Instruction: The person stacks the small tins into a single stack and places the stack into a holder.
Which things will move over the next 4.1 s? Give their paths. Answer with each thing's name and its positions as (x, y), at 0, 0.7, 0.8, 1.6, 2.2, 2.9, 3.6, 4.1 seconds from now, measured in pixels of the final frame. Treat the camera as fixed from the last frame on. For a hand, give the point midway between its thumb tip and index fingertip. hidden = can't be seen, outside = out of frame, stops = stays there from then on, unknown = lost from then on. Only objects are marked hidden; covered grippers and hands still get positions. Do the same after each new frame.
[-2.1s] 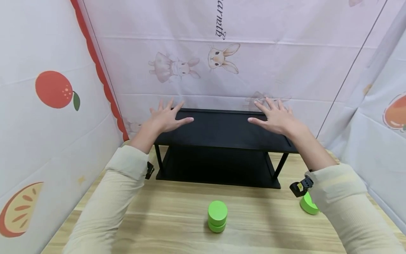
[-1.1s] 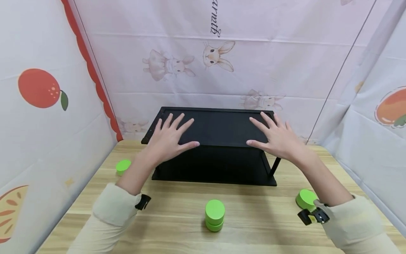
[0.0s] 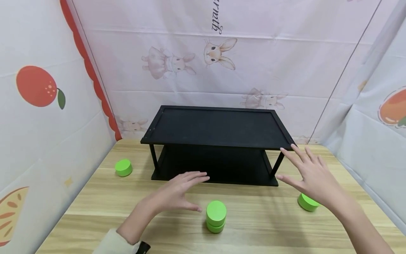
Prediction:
left hand: (203, 193) (212, 204) (211, 205) (212, 217) (213, 220) (215, 220) (215, 223) (212, 219)
right hand: (277, 162) (304, 174) (305, 177) (314, 193) (311, 195) stops

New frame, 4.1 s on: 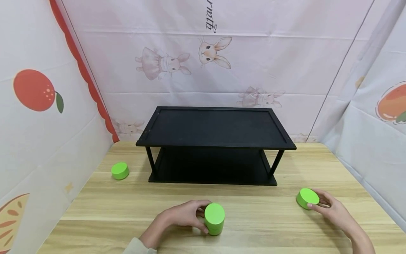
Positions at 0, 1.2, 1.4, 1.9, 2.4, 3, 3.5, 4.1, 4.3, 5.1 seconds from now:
green round tin: (308, 199) (308, 199) (308, 199) (307, 196) (303, 195) (295, 190) (290, 188) (285, 187) (284, 187) (275, 185)
right hand: (306, 196) (306, 196) (306, 196) (306, 194) (301, 192) (293, 187) (289, 185) (283, 183) (282, 184) (274, 183)

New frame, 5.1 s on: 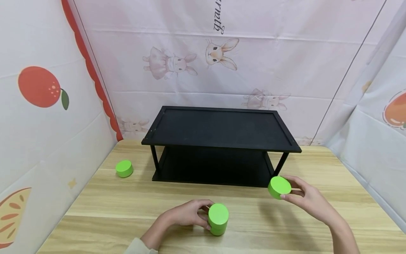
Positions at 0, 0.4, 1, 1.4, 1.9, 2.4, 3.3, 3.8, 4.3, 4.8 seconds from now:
green round tin: (280, 188) (274, 187) (268, 186) (265, 187) (261, 187) (259, 188) (252, 194) (246, 196) (241, 197) (237, 199)
right hand: (279, 186) (272, 185) (266, 184) (263, 185) (259, 186) (257, 186) (249, 192) (245, 195) (239, 196) (234, 198)

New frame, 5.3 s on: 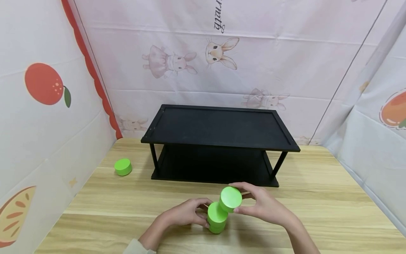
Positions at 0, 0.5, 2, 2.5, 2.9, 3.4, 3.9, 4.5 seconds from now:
green round tin: (231, 199) (226, 201) (219, 207) stops

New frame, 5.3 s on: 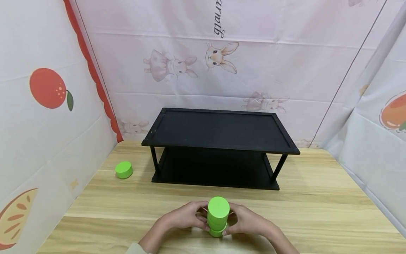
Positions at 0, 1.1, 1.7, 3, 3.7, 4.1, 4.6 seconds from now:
stack of green round tins: (217, 225) (218, 221) (220, 219) (220, 215) stops
green round tin: (218, 210) (220, 205) (221, 202) (222, 199) stops
left hand: (210, 220) (212, 217) (213, 214) (214, 211) (213, 210) unknown
right hand: (215, 219) (217, 218) (219, 216) (220, 212) stops

